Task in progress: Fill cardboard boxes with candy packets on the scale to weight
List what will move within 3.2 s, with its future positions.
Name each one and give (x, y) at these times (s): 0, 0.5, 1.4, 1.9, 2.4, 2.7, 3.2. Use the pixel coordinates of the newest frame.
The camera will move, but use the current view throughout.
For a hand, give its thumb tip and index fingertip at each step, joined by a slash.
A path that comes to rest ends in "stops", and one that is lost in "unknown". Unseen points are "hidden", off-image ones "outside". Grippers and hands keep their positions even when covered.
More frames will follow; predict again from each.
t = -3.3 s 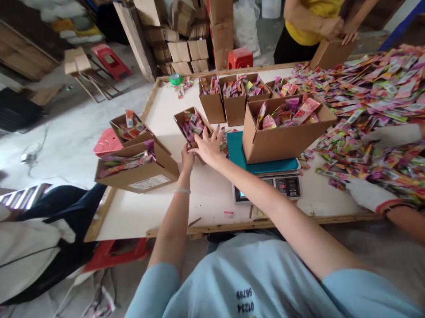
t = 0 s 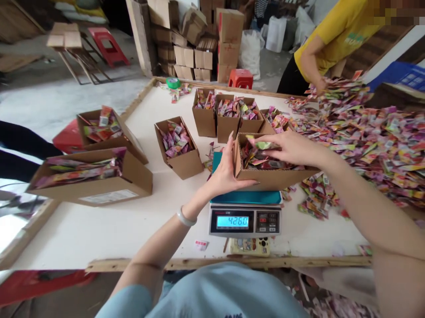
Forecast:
open cardboard box of candy packets: (274, 163) (269, 164) (233, 181) (78, 212) stops
open cardboard box of candy packets: (178, 147) (178, 147) (178, 147) (178, 147) (174, 158) (252, 165) (256, 158)
small bunch of candy packets: (266, 145) (302, 143) hidden hidden hidden hidden hidden
left hand: (256, 187)/(233, 136) (249, 189)/(223, 138) (203, 216)/(195, 189) (72, 248)/(38, 253) unknown
right hand: (270, 148)/(259, 141) (290, 146)/(280, 143) unknown

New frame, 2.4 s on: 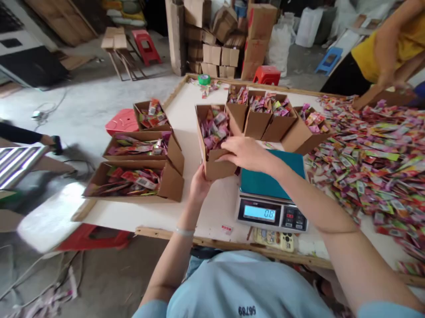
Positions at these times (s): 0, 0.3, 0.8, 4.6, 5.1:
open cardboard box of candy packets: (216, 141) (290, 155) (135, 165) stops
open cardboard box of candy packets: (306, 130) (306, 130) (306, 130) (289, 153) (291, 152)
right hand: (222, 157)/(229, 157) (298, 176)/(303, 176) (329, 176)/(339, 172) (319, 167)/(327, 159) unknown

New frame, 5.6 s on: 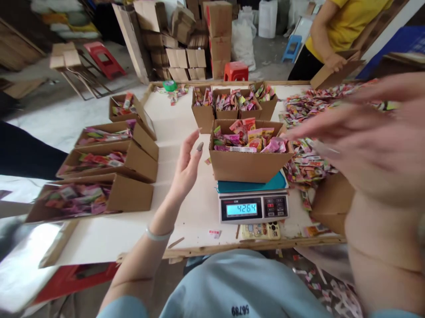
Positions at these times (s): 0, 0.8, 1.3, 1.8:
left hand: (201, 149)/(201, 131) (211, 145)/(209, 122) (210, 145)/(209, 123) (202, 157)/(202, 145)

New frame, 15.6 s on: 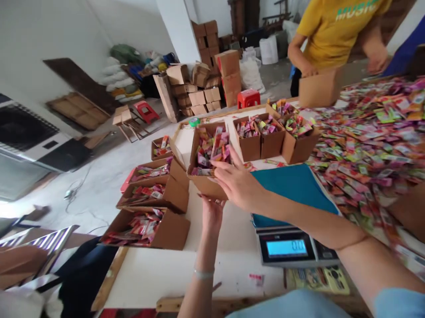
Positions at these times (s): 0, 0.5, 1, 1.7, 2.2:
open cardboard box of candy packets: (212, 159) (285, 170) (286, 166) (286, 166) (186, 233)
left hand: (202, 190)/(212, 183) (245, 187)/(250, 190) (275, 186)/(245, 154) (259, 196)/(231, 187) unknown
right hand: (217, 178)/(215, 185) (304, 195)/(303, 184) (339, 180)/(364, 168) (322, 109)/(309, 113) (203, 195)/(197, 187)

